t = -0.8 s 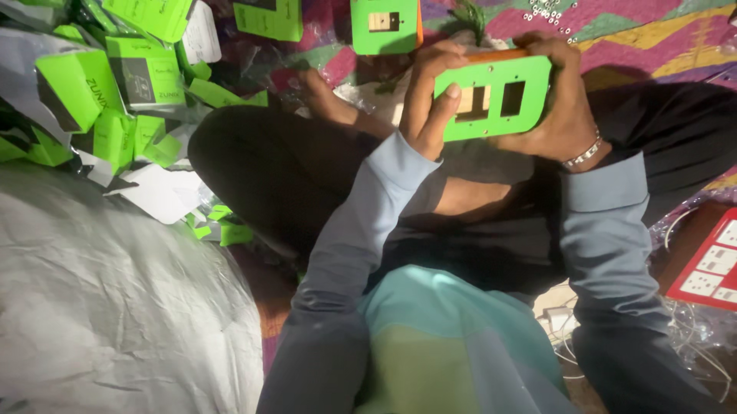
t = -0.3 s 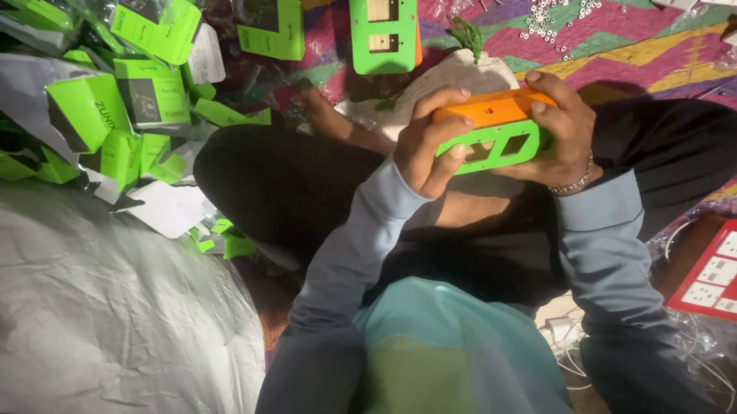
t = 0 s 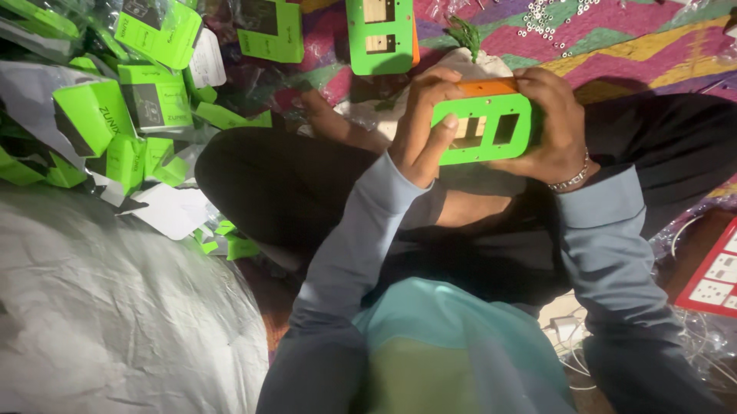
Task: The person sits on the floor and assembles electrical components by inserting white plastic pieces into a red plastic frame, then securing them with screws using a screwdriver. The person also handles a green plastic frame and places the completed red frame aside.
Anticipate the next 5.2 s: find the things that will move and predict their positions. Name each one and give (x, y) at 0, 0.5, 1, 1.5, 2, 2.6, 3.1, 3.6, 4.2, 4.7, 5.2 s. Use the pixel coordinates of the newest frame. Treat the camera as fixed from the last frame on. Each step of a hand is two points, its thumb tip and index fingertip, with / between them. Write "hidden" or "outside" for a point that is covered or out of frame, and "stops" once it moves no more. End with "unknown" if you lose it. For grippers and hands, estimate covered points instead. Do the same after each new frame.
green and orange switch box: (481, 123) (480, 125) (482, 119) (480, 123) (485, 122) (500, 110) (516, 89) (509, 119) (483, 105) outside outside
left hand: (450, 120)/(458, 94) (445, 110)/(456, 91) (438, 105)/(449, 87) (438, 105)/(450, 88) (440, 106)/(450, 89) (441, 138)/(428, 68) (454, 137)/(437, 68) (456, 109)/(463, 64) (472, 108)/(445, 78) (471, 108)/(450, 71) (474, 111)/(466, 90)
right hand: (479, 152)/(522, 84) (477, 152)/(518, 83) (470, 148)/(533, 67) (469, 150)/(523, 77) (542, 105)/(528, 58) (556, 81)/(522, 72) (575, 72)/(540, 62) (674, 102)/(554, 63) (499, 145)/(508, 68) outside (720, 161)/outside

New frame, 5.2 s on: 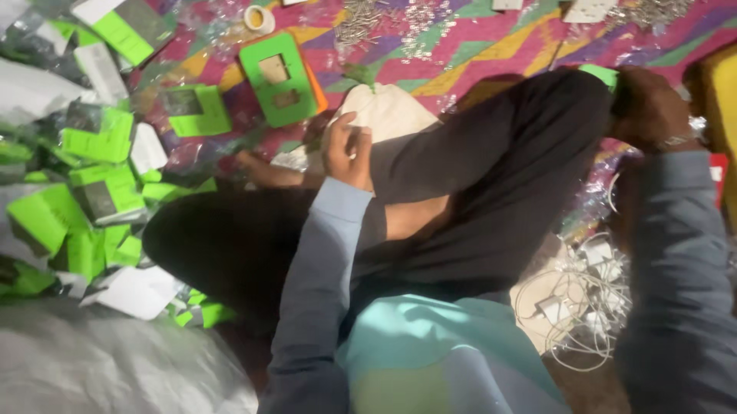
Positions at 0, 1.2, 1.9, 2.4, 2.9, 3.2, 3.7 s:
green plastic faceplate: (278, 78) (352, 105) (354, 105) (336, 116) (352, 112) (358, 116) (358, 118)
white socket module: (507, 3) (454, 36) (354, 118) (335, 126) (345, 125) (351, 129) (351, 132)
left hand: (369, 131)/(356, 116) (327, 132)/(336, 119) (338, 137)/(348, 127) (326, 136)/(334, 128) (326, 138)/(322, 115) (332, 139)/(332, 119) (334, 142)/(334, 121)
right hand: (595, 118)/(621, 93) (449, 50)/(463, 31) (355, 119)/(366, 114) (364, 96)/(367, 98) (361, 47)/(363, 41) (371, 44)/(366, 39) (348, 58)/(351, 50)

